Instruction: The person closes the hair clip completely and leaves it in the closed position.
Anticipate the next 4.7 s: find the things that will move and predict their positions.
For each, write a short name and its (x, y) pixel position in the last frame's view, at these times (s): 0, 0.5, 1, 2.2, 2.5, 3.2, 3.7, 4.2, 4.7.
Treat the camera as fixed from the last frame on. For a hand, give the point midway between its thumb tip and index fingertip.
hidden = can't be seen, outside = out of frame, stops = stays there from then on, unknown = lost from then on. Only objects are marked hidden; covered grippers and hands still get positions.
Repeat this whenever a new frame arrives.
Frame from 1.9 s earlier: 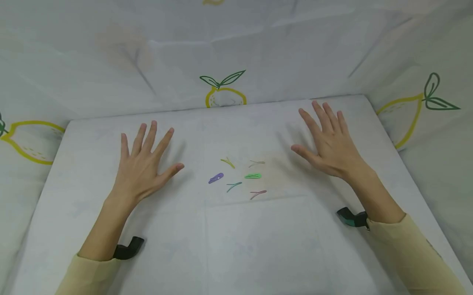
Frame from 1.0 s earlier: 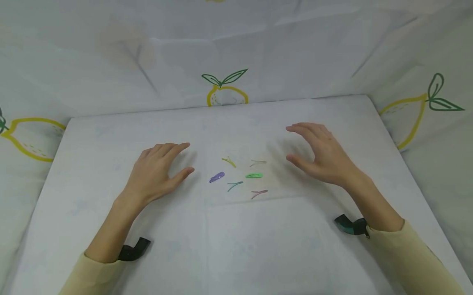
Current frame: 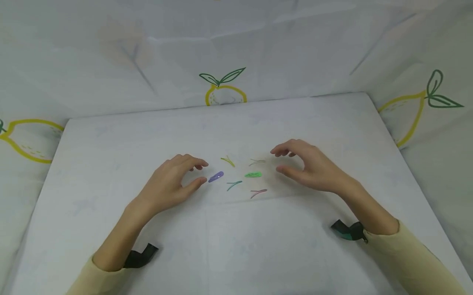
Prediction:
left hand: (211, 174) (222, 182) (231, 188) (253, 197) (255, 197) stops
right hand: (282, 163) (277, 171) (272, 178) (267, 190) (267, 191) (268, 192) (267, 193) (270, 192) (271, 193)

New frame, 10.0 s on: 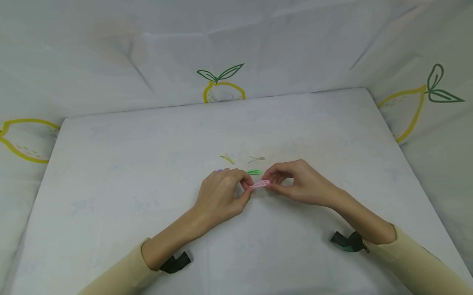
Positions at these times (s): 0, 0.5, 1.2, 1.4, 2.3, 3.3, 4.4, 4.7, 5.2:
pink snap hair clip: (261, 184) (261, 184) (260, 189) (260, 190) stops

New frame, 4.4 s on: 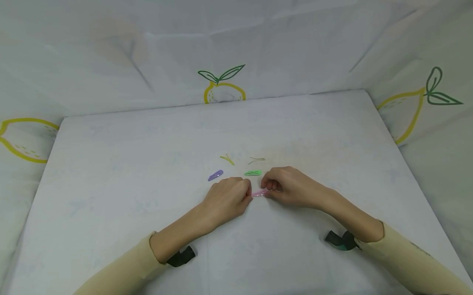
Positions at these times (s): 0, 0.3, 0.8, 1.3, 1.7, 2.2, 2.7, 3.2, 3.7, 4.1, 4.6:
left hand: (254, 198) (254, 199) (256, 196) (256, 188) (253, 182) (249, 177) (250, 176) (251, 175) (251, 177) stops
right hand: (271, 192) (271, 190) (271, 187) (270, 182) (270, 180) (267, 177) stops

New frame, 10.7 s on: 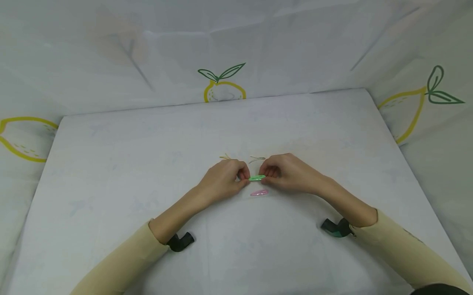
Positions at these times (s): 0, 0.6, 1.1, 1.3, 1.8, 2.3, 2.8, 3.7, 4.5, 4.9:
left hand: (253, 183) (253, 184) (253, 184) (253, 185) (253, 185) (254, 185) (256, 182) (254, 169) (250, 161) (252, 161)
right hand: (269, 181) (269, 182) (269, 182) (269, 182) (269, 181) (269, 181) (269, 179) (269, 167) (270, 160) (269, 162)

